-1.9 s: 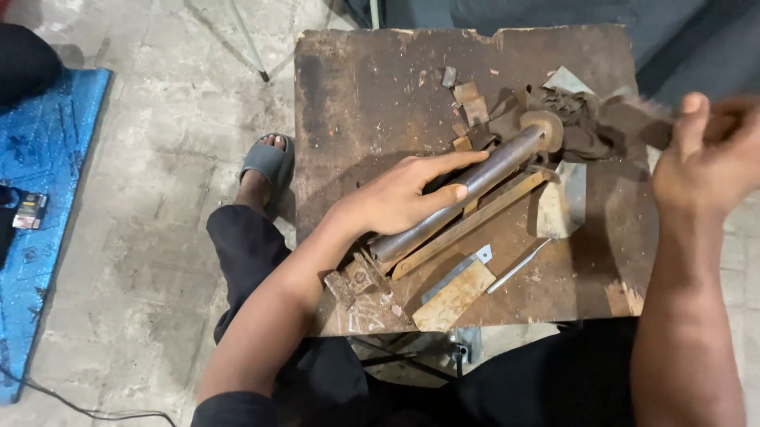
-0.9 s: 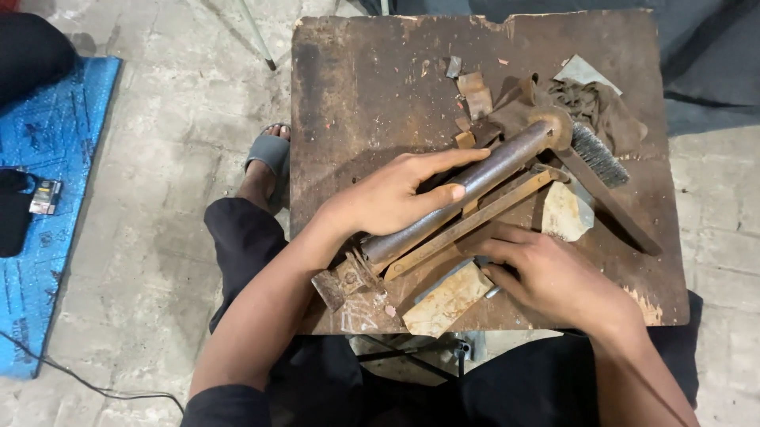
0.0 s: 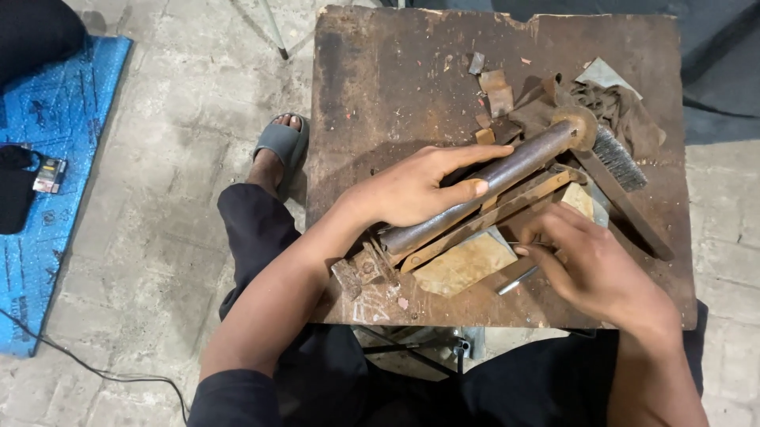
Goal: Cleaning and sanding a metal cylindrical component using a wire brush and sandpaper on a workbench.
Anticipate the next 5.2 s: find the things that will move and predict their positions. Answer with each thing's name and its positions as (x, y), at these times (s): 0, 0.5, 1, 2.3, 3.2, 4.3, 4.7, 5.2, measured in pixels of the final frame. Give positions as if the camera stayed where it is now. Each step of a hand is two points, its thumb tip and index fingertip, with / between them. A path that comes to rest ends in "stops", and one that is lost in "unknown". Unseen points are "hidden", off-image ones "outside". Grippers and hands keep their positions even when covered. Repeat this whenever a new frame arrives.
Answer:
flat steel cutter blade: (520, 246) (508, 219) (417, 273) (386, 265) (385, 267) (446, 244) (477, 220) (468, 224)
right hand: (527, 253)/(527, 251) (561, 232)/(560, 228) (424, 293)/(424, 268) (401, 291)/(401, 265) (405, 296)/(399, 276) (481, 260)/(464, 248) (514, 222)/(488, 220) (509, 222)/(482, 224)

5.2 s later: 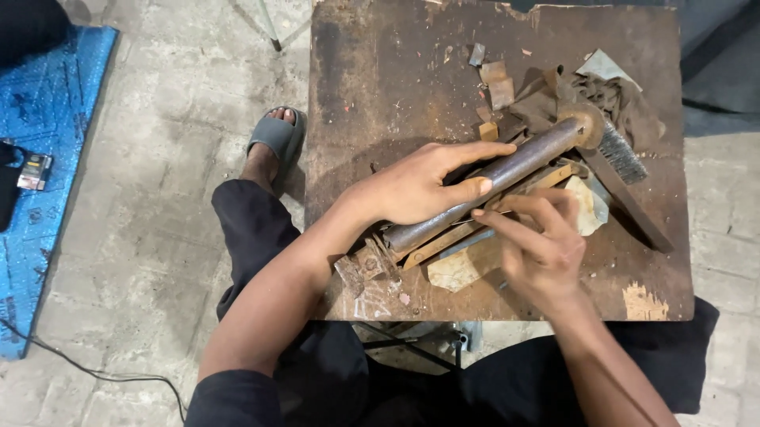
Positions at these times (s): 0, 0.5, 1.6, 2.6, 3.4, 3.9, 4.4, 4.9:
flat steel cutter blade: (471, 219) (469, 220) (535, 195) (535, 198) (540, 202) (584, 183) (569, 193) (564, 201)
left hand: (487, 187)/(517, 154) (488, 183)/(517, 150) (486, 172)/(513, 151) stops
right hand: (510, 216)/(484, 218) (508, 219)/(479, 217) (550, 199)/(542, 198) (538, 208)/(546, 189) (542, 209)/(551, 192) (588, 190)/(600, 173) (573, 200)/(581, 182) (565, 206)/(574, 197)

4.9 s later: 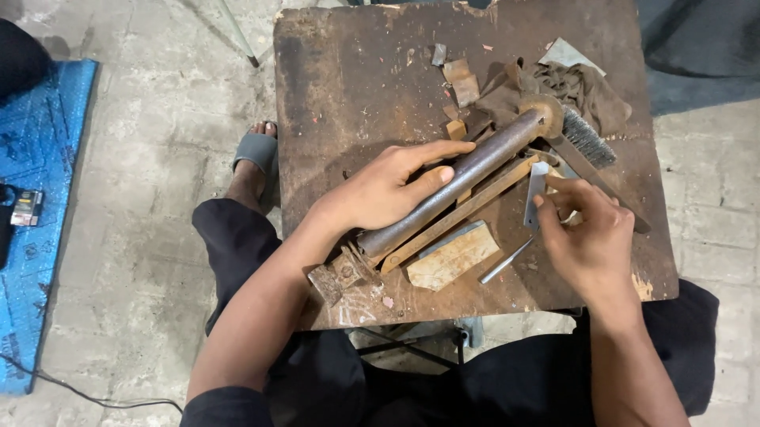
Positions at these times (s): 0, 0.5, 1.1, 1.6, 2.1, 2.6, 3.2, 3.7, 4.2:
flat steel cutter blade: (536, 191) (540, 190) (543, 185) (553, 175) (550, 167) (544, 158) stops
left hand: (450, 170)/(474, 146) (453, 168)/(476, 147) (453, 168)/(476, 147) (451, 169)/(475, 146) (451, 169)/(476, 147) (451, 168)/(476, 147) (453, 168)/(477, 145) (452, 167)/(477, 144) (458, 199)/(478, 148)
right hand: (537, 196)/(545, 187) (554, 195)/(550, 187) (544, 192)/(552, 173) (560, 181)/(558, 178) (564, 180)/(557, 170) (577, 173)/(556, 166) (572, 173)/(569, 161) (578, 174)/(559, 175) (574, 171)/(560, 173)

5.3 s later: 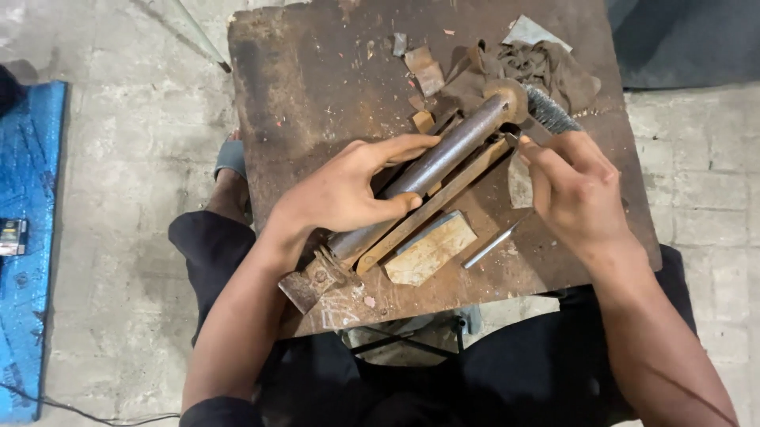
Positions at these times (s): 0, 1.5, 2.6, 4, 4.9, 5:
right hand: (536, 153)/(523, 149) (565, 159)/(533, 154) (549, 146)/(533, 153) (558, 149)/(526, 141) (560, 147)/(547, 147) (541, 158)/(540, 152)

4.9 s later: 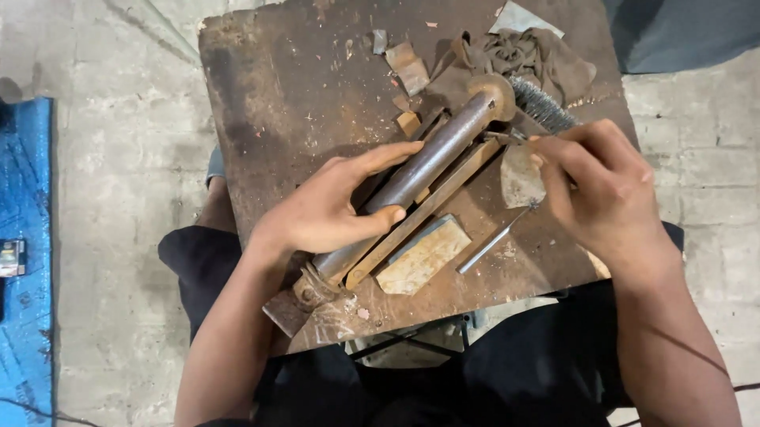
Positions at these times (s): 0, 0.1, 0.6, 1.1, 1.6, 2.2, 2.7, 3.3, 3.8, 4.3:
flat steel cutter blade: (515, 140) (511, 144) (502, 138) (505, 139) (510, 151) (509, 152) (500, 151) (502, 151) (500, 162) (484, 167)
right hand: (551, 148)/(538, 149) (533, 159)/(531, 154) (541, 148)/(513, 139) (545, 142)/(517, 139) (528, 159)/(523, 141) (515, 155)/(517, 135) (505, 159)/(512, 136) (506, 157)/(509, 134) (503, 163)/(513, 141) (493, 161)/(482, 146)

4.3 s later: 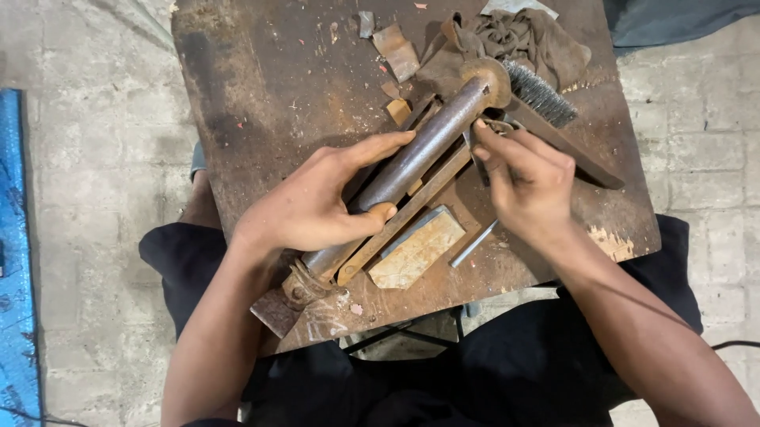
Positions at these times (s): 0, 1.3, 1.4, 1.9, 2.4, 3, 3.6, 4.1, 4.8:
flat steel cutter blade: (479, 154) (494, 159) (497, 159) (498, 159) (498, 162) (498, 162) (495, 162) (498, 165) (507, 143)
right hand: (488, 147)/(477, 132) (503, 163)/(503, 144) (506, 162)/(504, 139) (507, 158)/(505, 138) (505, 160)/(506, 144) (506, 156)/(507, 138) (501, 160)/(500, 147) (505, 157)/(503, 139) (517, 140)/(519, 126)

